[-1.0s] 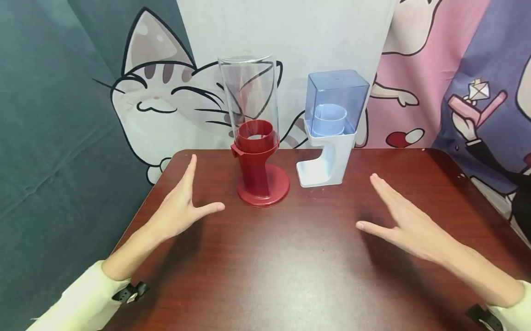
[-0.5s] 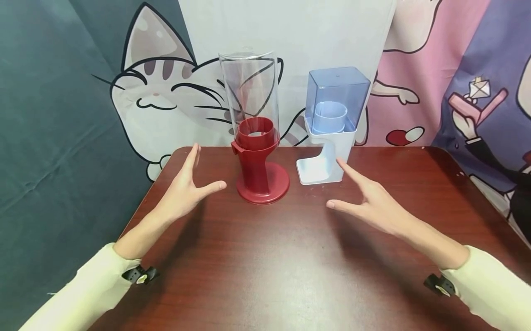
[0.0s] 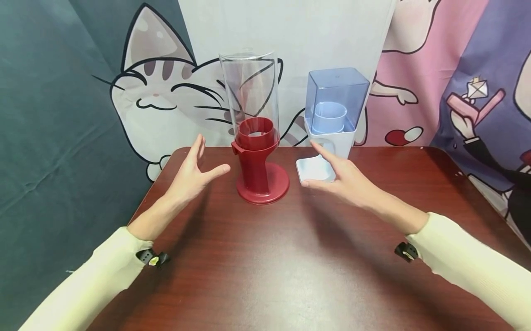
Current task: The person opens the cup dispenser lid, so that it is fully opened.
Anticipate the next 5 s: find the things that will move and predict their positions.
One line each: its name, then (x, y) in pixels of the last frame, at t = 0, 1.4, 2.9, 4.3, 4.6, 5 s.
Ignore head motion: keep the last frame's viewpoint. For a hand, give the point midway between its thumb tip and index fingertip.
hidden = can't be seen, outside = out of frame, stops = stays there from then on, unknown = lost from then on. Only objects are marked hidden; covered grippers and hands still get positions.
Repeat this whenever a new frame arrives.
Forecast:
red cup dispenser base: (257, 161) (257, 162) (262, 164) (303, 207) stops
clear cylindrical dispenser lid: (252, 97) (252, 96) (257, 96) (314, 127) (318, 133) (317, 134)
left hand: (212, 148) (227, 137) (245, 143) (282, 183) (283, 187) (283, 189)
right hand: (307, 162) (263, 132) (270, 136) (327, 182) (330, 189) (331, 190)

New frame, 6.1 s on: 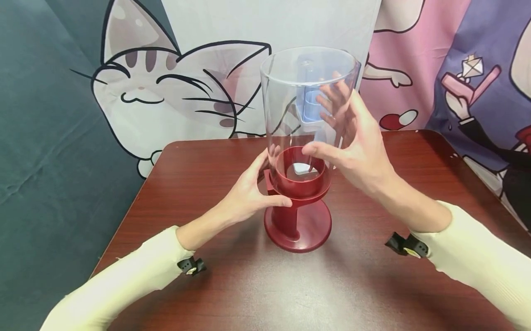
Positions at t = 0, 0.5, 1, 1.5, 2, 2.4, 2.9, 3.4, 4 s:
clear cylindrical dispenser lid: (305, 120) (305, 120) (305, 120) (305, 119) (307, 119) (306, 119) (313, 117) (311, 118) (321, 113)
left hand: (284, 169) (291, 174) (293, 177) stops
right hand: (321, 104) (312, 82) (312, 63) (305, 58) (307, 63) (306, 65) (316, 59) (314, 61) (334, 51)

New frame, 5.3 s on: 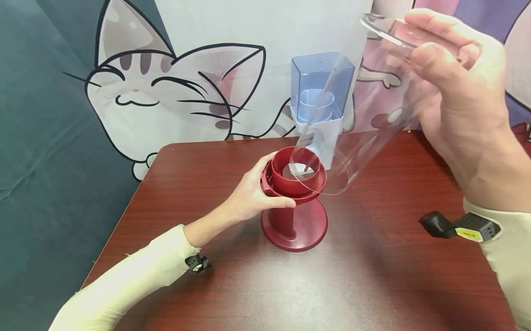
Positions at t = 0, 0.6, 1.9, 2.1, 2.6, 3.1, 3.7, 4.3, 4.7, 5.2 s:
red cup dispenser base: (294, 200) (294, 199) (294, 199) (294, 199) (294, 199) (293, 199) (277, 185) (241, 173) (217, 171) (201, 167)
clear cylindrical dispenser lid: (371, 112) (409, 116) (386, 175) (385, 177) (385, 179) (384, 180) (384, 181) (385, 180) (391, 176) (402, 168)
left hand: (289, 177) (289, 177) (289, 177) (289, 177) (289, 177) (288, 176) (268, 161) (228, 150) (203, 146) (184, 142)
right hand: (408, 35) (467, 56) (404, 143) (402, 146) (400, 152) (400, 154) (400, 155) (400, 154) (408, 148) (422, 136)

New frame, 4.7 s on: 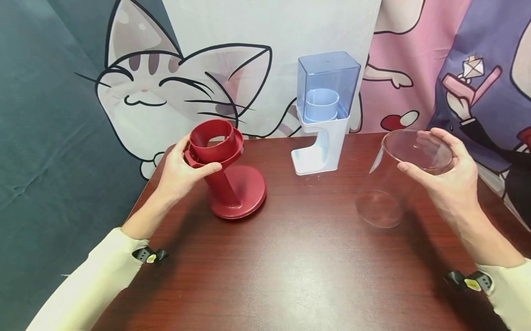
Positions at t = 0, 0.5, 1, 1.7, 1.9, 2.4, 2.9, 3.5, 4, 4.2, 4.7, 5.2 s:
red cup dispenser base: (222, 171) (206, 167) (193, 163) (193, 158) stops
clear cylindrical dispenser lid: (399, 177) (411, 169) (418, 158) (415, 150) stops
left hand: (209, 146) (190, 142) (177, 139) (177, 135) (177, 133) (173, 130) (161, 95) (217, 65) (269, 80) (282, 90) (305, 114) (308, 114)
right hand: (416, 150) (431, 137) (439, 123) (436, 117) (436, 115) (446, 109) (447, 82) (367, 91) (338, 102) (331, 109) stops

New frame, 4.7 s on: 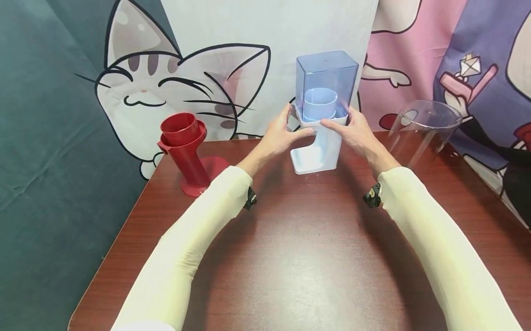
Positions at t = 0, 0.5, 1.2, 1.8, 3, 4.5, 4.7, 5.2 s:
white cup dispenser base: (324, 134) (324, 135) (315, 145) (302, 173) (293, 190) stops
translucent blue square dispenser lid: (325, 85) (326, 87) (321, 92) (314, 119) (296, 137) stops
left hand: (303, 114) (306, 113) (299, 123) (287, 150) (272, 172) (276, 115) (277, 116) (280, 122)
right hand: (329, 108) (330, 110) (325, 121) (315, 156) (313, 170) (305, 164) stops

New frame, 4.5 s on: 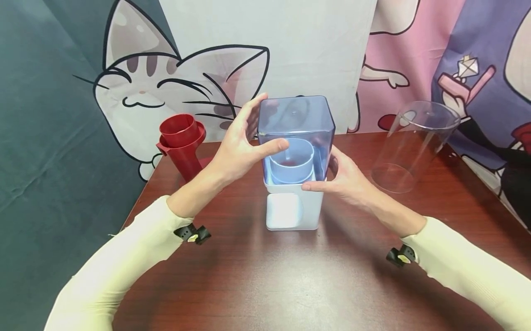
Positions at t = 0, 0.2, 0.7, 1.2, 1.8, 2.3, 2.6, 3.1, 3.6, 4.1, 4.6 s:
translucent blue square dispenser lid: (295, 138) (296, 137) (296, 138) (295, 137) (295, 137) (295, 137) (295, 136) (292, 135) (290, 133) (291, 133) (284, 127)
left hand: (275, 117) (276, 117) (279, 123) (277, 119) (277, 122) (277, 119) (276, 120) (274, 121) (272, 116) (272, 116) (265, 108)

